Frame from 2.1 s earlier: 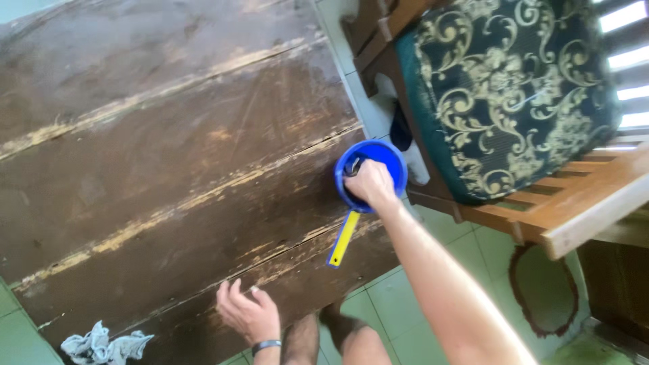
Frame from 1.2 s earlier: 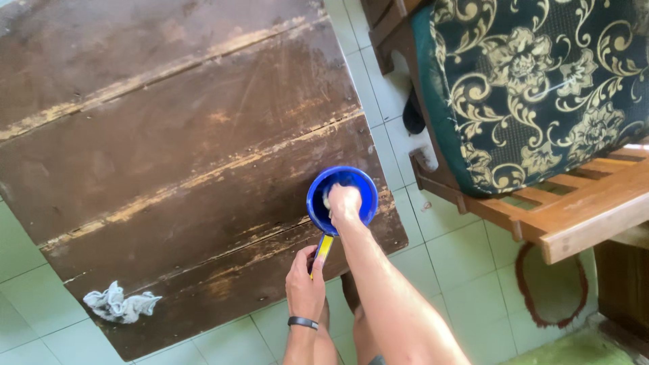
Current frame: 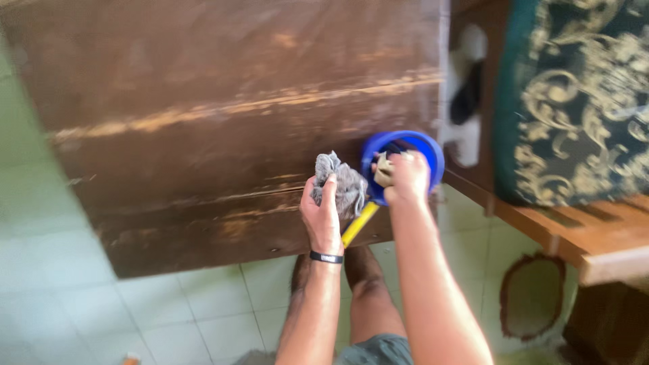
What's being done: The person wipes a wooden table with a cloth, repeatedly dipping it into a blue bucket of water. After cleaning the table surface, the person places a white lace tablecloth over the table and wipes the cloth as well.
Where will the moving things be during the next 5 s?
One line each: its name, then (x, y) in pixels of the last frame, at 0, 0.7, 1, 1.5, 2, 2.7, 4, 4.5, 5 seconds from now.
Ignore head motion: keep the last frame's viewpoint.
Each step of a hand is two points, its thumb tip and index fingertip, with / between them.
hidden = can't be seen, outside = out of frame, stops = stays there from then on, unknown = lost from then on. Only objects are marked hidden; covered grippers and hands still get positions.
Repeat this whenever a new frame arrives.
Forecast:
gray wiping cloth: (339, 186) (400, 185) (392, 195) (409, 192) (430, 233) (459, 216) (138, 250) (58, 212) (38, 161)
dark and cream wet rag: (385, 168) (359, 157) (378, 148) (396, 154) (396, 154) (396, 154) hidden hidden hidden
left hand: (331, 180)/(330, 174) (370, 174)/(361, 172) (367, 185)/(356, 180) (374, 185)/(375, 179) (365, 199)/(369, 200) (324, 223)/(311, 211) (123, 263)/(110, 263) (125, 263)/(110, 266) (122, 260)/(115, 264)
right hand: (390, 157)/(393, 152) (369, 145)/(359, 155) (371, 151)/(373, 160) (412, 180)/(411, 179) (425, 221)/(430, 199) (445, 228)/(457, 220) (176, 255)/(152, 250) (112, 230)/(104, 224) (113, 172)/(97, 183)

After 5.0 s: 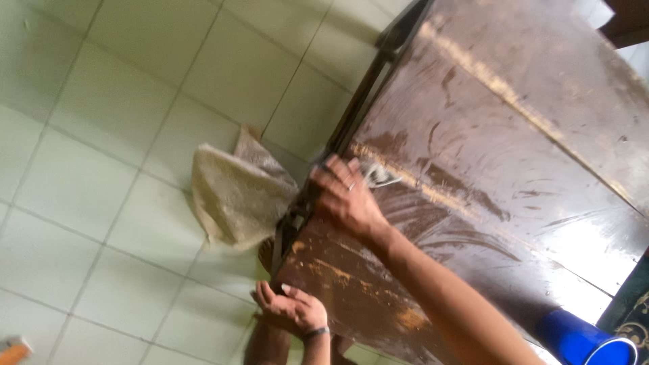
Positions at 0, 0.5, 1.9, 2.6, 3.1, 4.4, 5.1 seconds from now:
gray wiping cloth: (363, 174) (386, 55) outside (403, 45) outside (584, 37) outside
left hand: (284, 286)/(266, 283) (327, 112)/(319, 106) (372, 80)/(362, 71) (374, 77)/(363, 64) (374, 84)/(366, 65) outside outside
right hand: (341, 197)/(318, 196) (376, 103)/(370, 89) outside (412, 32)/(413, 29) outside (564, 20)/(561, 24) outside

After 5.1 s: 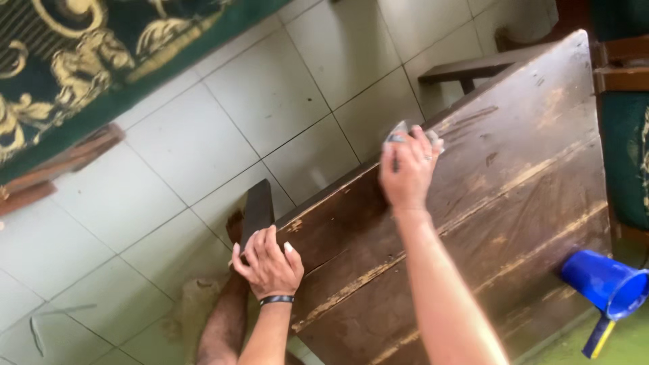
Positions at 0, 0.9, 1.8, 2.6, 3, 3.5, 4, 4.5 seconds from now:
gray wiping cloth: (411, 138) (466, 189) (437, 120) (551, 19) (569, 36) (592, 58) (582, 82) (604, 57)
left hand: (286, 244)/(271, 227) (383, 144)/(379, 135) (378, 149)/(375, 131) (371, 156)/(371, 139) (371, 155)/(373, 138) (407, 148)/(415, 130) (456, 150)/(466, 125) (459, 151)/(468, 127)
right hand: (368, 143)/(368, 147) (443, 206)/(453, 194) (426, 119)/(430, 117) (549, 28)/(545, 36) (598, 30)/(592, 29) (558, 78)/(573, 63) (582, 85)/(574, 87) (574, 87)/(595, 74)

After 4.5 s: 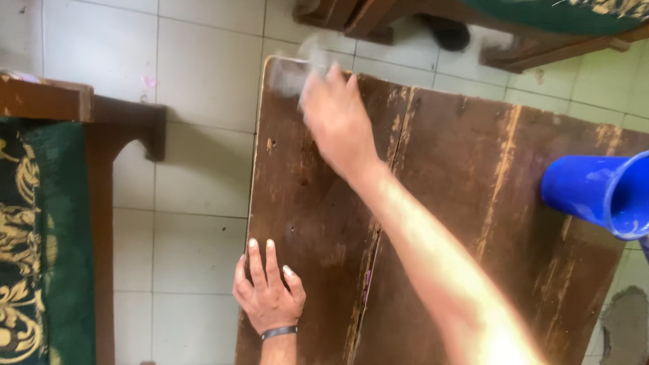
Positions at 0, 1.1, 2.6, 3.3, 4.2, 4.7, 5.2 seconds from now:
gray wiping cloth: (302, 73) (417, 65) (348, 190) outside (456, 269) (393, 208) (392, 174)
left hand: (282, 269)/(268, 244) (279, 266)/(266, 241) (264, 292)/(238, 266) (202, 326)/(188, 306) (357, 286)/(355, 269) (345, 242)/(350, 211) (346, 239)/(348, 213)
right hand: (314, 117)/(314, 92) (423, 98)/(421, 90) (342, 222)/(341, 206) outside (427, 295)/(430, 281) (406, 238)/(405, 228) (396, 192)/(394, 184)

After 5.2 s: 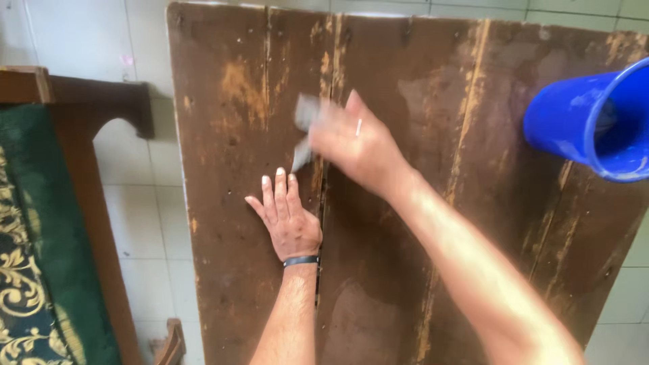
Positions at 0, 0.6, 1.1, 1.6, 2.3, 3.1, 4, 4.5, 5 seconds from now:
blue bucket with yellow handle: (596, 122) (596, 122) (596, 122) (596, 122) (596, 122) (579, 252) (597, 266) stops
gray wiping cloth: (308, 126) (494, 11) outside (485, 6) (467, 134) (467, 134) (448, 144) (382, 280) (436, 265)
left hand: (294, 202)/(291, 175) (291, 204)/(291, 176) (291, 204)/(293, 175) (290, 202)/(292, 173) (287, 200)/(290, 171) (286, 199)/(289, 169) (291, 195)/(291, 170) (294, 200)/(291, 169) (346, 249)/(329, 221)
right hand: (319, 146)/(313, 138) (468, 34)/outside (468, 27)/outside (458, 48)/(481, 16) (492, 162)/(534, 145) (563, 293)/(561, 281) (460, 148)/(487, 125) (392, 297)/(378, 281) (428, 300)/(420, 286)

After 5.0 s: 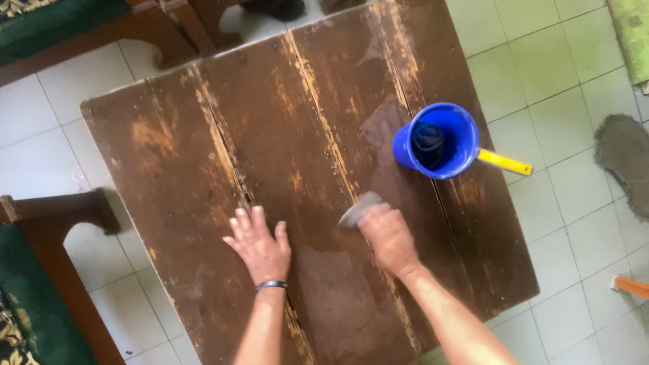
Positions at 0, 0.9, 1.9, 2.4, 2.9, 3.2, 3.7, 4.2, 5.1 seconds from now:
gray wiping cloth: (360, 209) (293, 259) (486, 143) (365, 60) outside (444, 76) (392, 182) (335, 290) (209, 341)
left hand: (280, 224)/(256, 208) (272, 256)/(277, 228) (376, 185)/(363, 171) (381, 188)/(364, 174) (380, 185)/(365, 171) (380, 181)/(366, 168) (370, 208)/(359, 195) (321, 343)/(307, 339) (324, 341)/(301, 348)
right hand: (369, 239)/(361, 233) (315, 278)/(304, 260) (494, 159)/(488, 150) (378, 61)/(379, 60) (392, 5)/outside (451, 104)/(443, 85) (406, 205)/(394, 190) (363, 290)/(348, 288) (248, 363)/outside

